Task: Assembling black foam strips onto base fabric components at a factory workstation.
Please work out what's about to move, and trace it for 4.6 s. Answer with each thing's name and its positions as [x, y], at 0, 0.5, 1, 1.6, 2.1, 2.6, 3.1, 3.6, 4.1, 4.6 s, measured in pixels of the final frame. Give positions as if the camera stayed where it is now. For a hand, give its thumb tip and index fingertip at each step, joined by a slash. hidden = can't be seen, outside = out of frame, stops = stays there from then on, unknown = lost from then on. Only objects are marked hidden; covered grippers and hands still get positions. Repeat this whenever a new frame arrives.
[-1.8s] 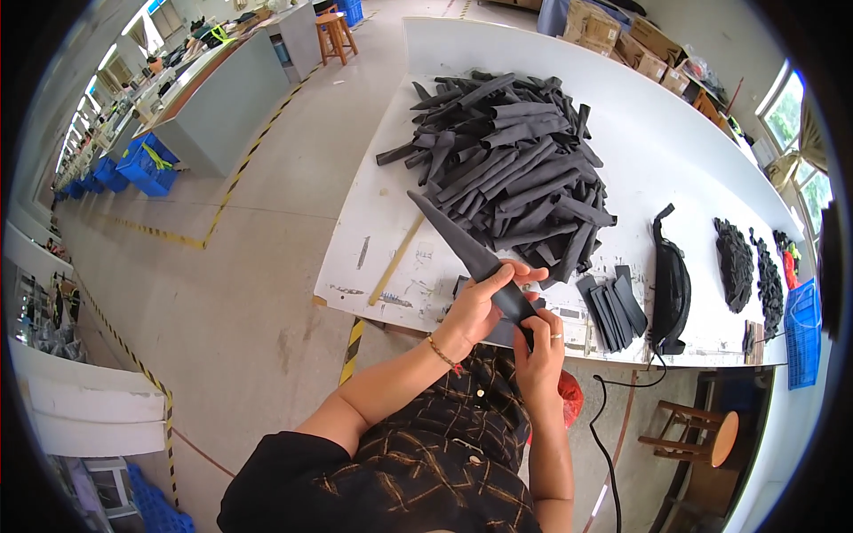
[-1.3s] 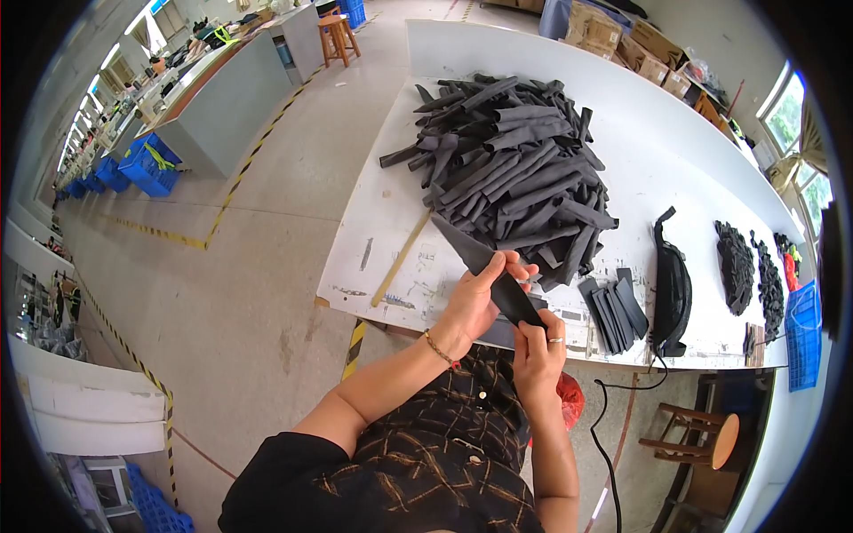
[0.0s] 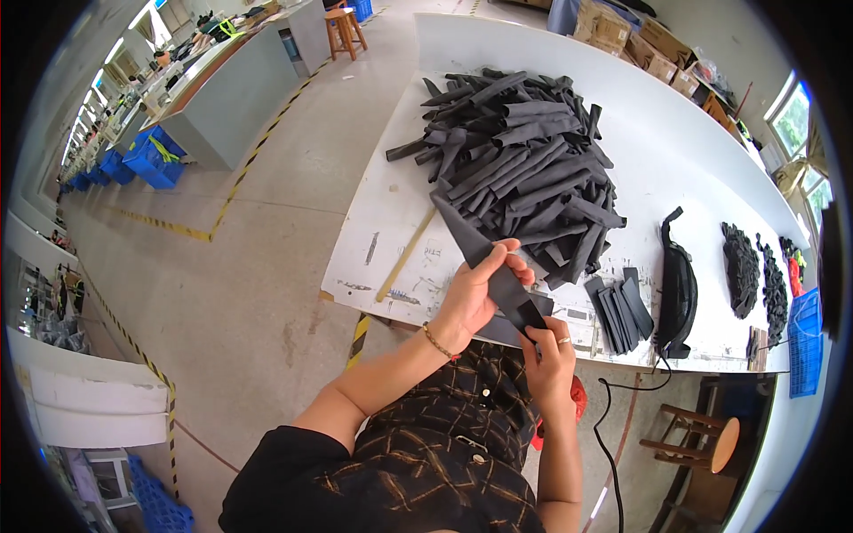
dark grey fabric sleeve: [485, 259] [483, 271] [481, 265] [485, 277] [485, 276] [479, 275] [499, 281] [507, 289] [498, 276] [482, 277]
left hand: [497, 247]/[514, 254] [507, 275]/[524, 279] [490, 240]/[501, 249] [504, 272]/[520, 296] [504, 278]/[521, 298] [493, 272]/[512, 277] [488, 242]/[504, 245] [497, 249]/[514, 259] [496, 249]/[518, 257] [469, 248]/[493, 246]
right hand: [526, 336]/[534, 331] [520, 327]/[526, 326] [511, 349]/[517, 345] [514, 340]/[518, 340] [516, 336]/[523, 336] [503, 337]/[507, 332] [516, 337]/[524, 332] [524, 337]/[530, 335] [529, 333]/[537, 332] [505, 320]/[510, 314]

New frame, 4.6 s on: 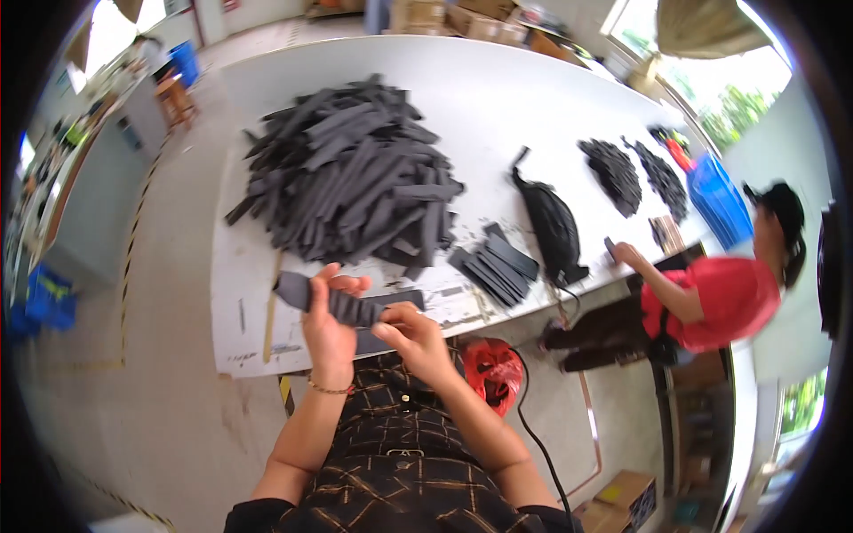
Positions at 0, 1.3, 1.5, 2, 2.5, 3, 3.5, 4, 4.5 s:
dark grey fabric sleeve: [333, 302] [386, 334] [390, 337] stops
dark grey fabric sleeve: hidden hidden hidden hidden [354, 242] [353, 269] [349, 260] [349, 273] [362, 277]
black foam strip: hidden hidden hidden hidden hidden hidden [436, 302] [431, 314] [417, 298]
stack of black foam strips: [493, 269] [493, 269] [493, 269] [493, 269] [490, 268] [476, 281] [484, 289] stops
left hand: [312, 281]/[335, 269] [349, 313]/[348, 313] [361, 331]/[354, 329] [394, 234]/[388, 223] [342, 252]/[346, 256] [353, 278]/[364, 262] [361, 269]/[360, 251] [359, 280]/[359, 258] [367, 282]/[372, 267]
right hand: [377, 331]/[381, 323] [440, 320]/[440, 326] [433, 327]/[438, 328] [494, 279]/[507, 264] [503, 267]/[507, 263] [501, 278]/[497, 262] [431, 320]/[446, 309] [430, 324]/[431, 301] [432, 310]/[427, 293]

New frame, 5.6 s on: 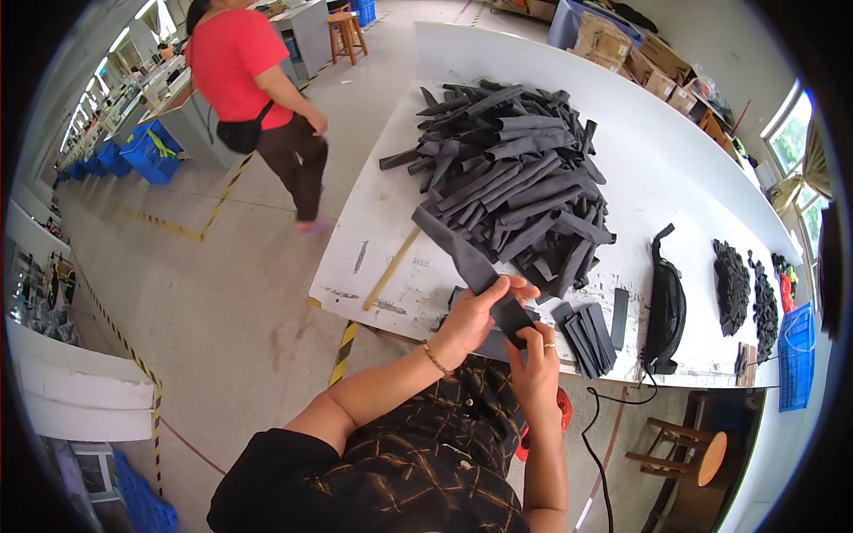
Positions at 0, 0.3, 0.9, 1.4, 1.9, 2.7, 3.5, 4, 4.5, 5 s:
dark grey fabric sleeve: [465, 260] [476, 256] [490, 267] [490, 269] [617, 269] [511, 309] [502, 331] stops
dark grey fabric sleeve: hidden hidden hidden hidden hidden hidden hidden hidden [536, 246] [494, 257]
left hand: [504, 278]/[519, 282] [517, 288]/[534, 297] [503, 281]/[523, 282] [504, 285]/[524, 287] [493, 276]/[521, 263] [471, 284]/[468, 276] [558, 248]/[551, 247] [570, 273]/[564, 271] [522, 253]/[541, 238] [499, 252]/[499, 250]
right hand: [512, 345]/[522, 336] [513, 333]/[520, 326] [524, 340]/[531, 339] [517, 336]/[525, 334] [545, 318]/[532, 322] [535, 315]/[540, 314] [591, 326]/[601, 319] [585, 333]/[584, 336] [578, 310]/[584, 312] [508, 336]/[528, 309]

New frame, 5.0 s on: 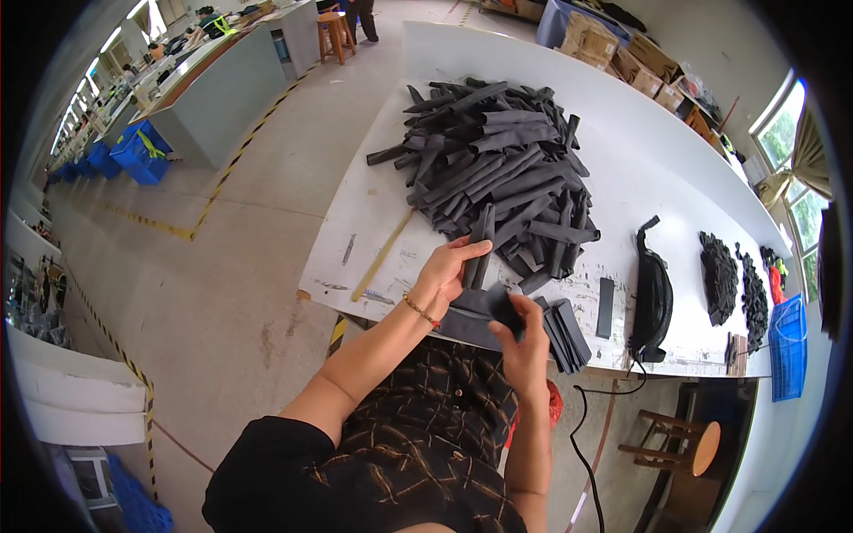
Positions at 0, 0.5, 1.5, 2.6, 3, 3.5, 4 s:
dark grey fabric sleeve: [480, 248] [487, 255] [473, 256] [460, 248] [463, 258] [473, 265] [471, 268]
black foam strip: [504, 310] [519, 298] [509, 294] [501, 313] hidden hidden hidden
left hand: [484, 243]/[485, 241] [478, 257]/[488, 255] [479, 253]/[483, 254] [506, 277]/[515, 276] [496, 263]/[513, 262] [495, 270]/[512, 272] [489, 265]/[514, 267]
right hand: [494, 323]/[513, 297] [506, 312]/[521, 283] [515, 313]/[521, 289] [491, 317]/[500, 303] [505, 319]/[510, 313] [509, 323]/[515, 317] [501, 322]/[509, 316]

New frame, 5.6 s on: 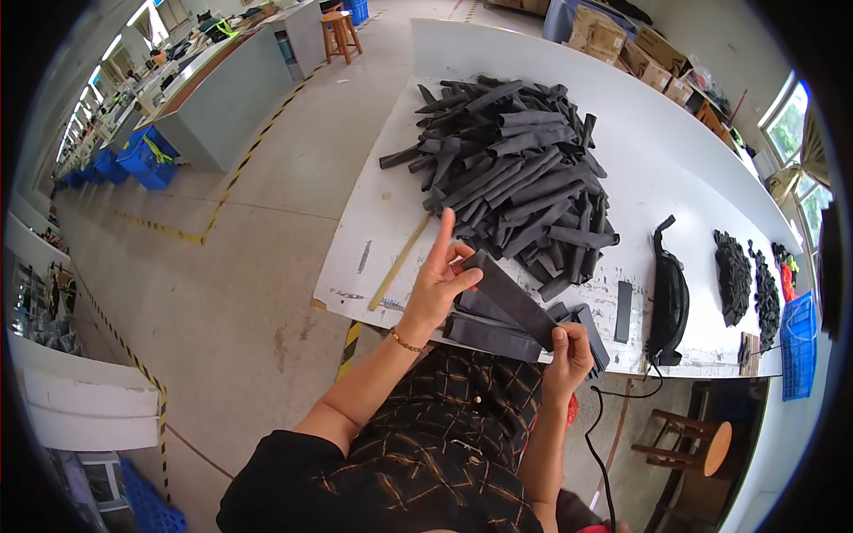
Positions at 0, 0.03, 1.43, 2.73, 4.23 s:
dark grey fabric sleeve: [514, 300] [515, 300] [505, 342] stops
black foam strip: hidden hidden hidden [529, 322] [544, 308]
left hand: [480, 267]/[471, 229] [478, 264]/[467, 224] [555, 274]/[547, 267] [512, 272]/[520, 261] [514, 262]/[518, 263]
right hand: [559, 329]/[558, 332] [559, 329]/[558, 332] [586, 337]/[602, 325] [519, 334]/[537, 328] [547, 322]/[553, 307]

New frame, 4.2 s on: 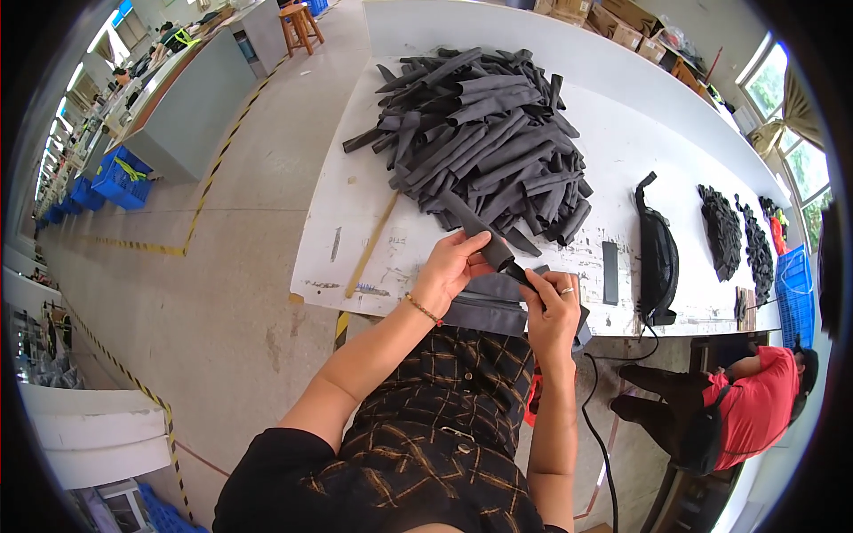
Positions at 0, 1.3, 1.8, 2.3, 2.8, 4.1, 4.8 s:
dark grey fabric sleeve: [477, 229] [452, 220] [465, 227] [462, 228] [474, 241] [488, 265] [475, 257]
black foam strip: [521, 276] [516, 300] [509, 288] hidden hidden hidden hidden
left hand: [486, 232]/[491, 232] [503, 245]/[516, 244] [501, 242]/[513, 237] [498, 243]/[514, 236] [494, 245]/[515, 242] [451, 230]/[462, 229] [485, 241]/[500, 233]
right hand: [527, 291]/[531, 274] [509, 307]/[523, 291] [502, 295]/[509, 289] [504, 297]/[509, 294] [511, 305]/[519, 303] [536, 290]/[543, 285] [514, 290]/[518, 299]

